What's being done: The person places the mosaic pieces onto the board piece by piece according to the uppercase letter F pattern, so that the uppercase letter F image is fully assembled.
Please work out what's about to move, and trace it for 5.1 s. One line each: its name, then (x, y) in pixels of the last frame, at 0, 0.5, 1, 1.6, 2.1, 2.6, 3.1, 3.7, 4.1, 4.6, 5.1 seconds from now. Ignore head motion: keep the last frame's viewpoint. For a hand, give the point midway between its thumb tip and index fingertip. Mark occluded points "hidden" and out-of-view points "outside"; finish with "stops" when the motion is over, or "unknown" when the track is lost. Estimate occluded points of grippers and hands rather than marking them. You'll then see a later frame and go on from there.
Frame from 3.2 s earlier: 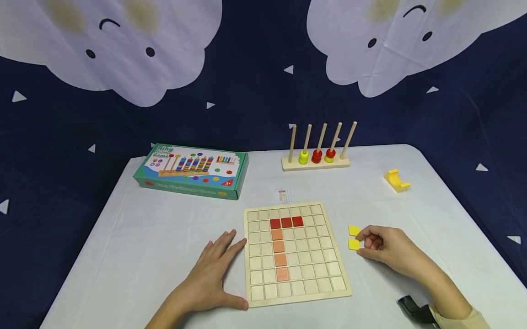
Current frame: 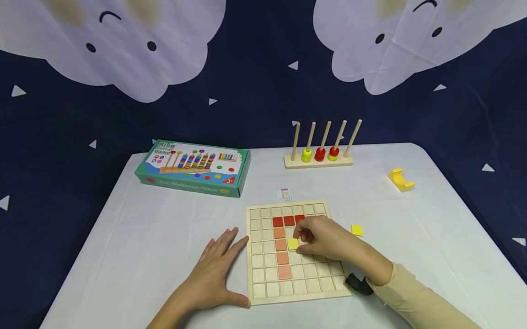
yellow square mosaic tile: (357, 230) (357, 230) (357, 230) (357, 230) (357, 230) (357, 230) (357, 230) (357, 229) (352, 227) (335, 228) hidden
right hand: (299, 246) (299, 247) (299, 246) (303, 244) (336, 229) (361, 228) (362, 232) (361, 233) (356, 231) (339, 231) unknown

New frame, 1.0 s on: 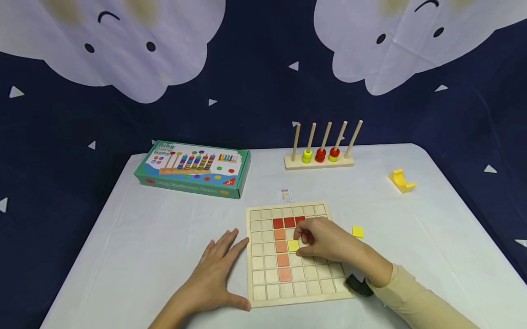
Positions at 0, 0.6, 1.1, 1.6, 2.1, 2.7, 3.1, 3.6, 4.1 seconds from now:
yellow square mosaic tile: (357, 231) (357, 231) (357, 231) (357, 231) (357, 231) (358, 230) (353, 228) (336, 230) hidden
right hand: (299, 248) (304, 245) (337, 230) (362, 230) (363, 233) (362, 234) (357, 233) (340, 233) unknown

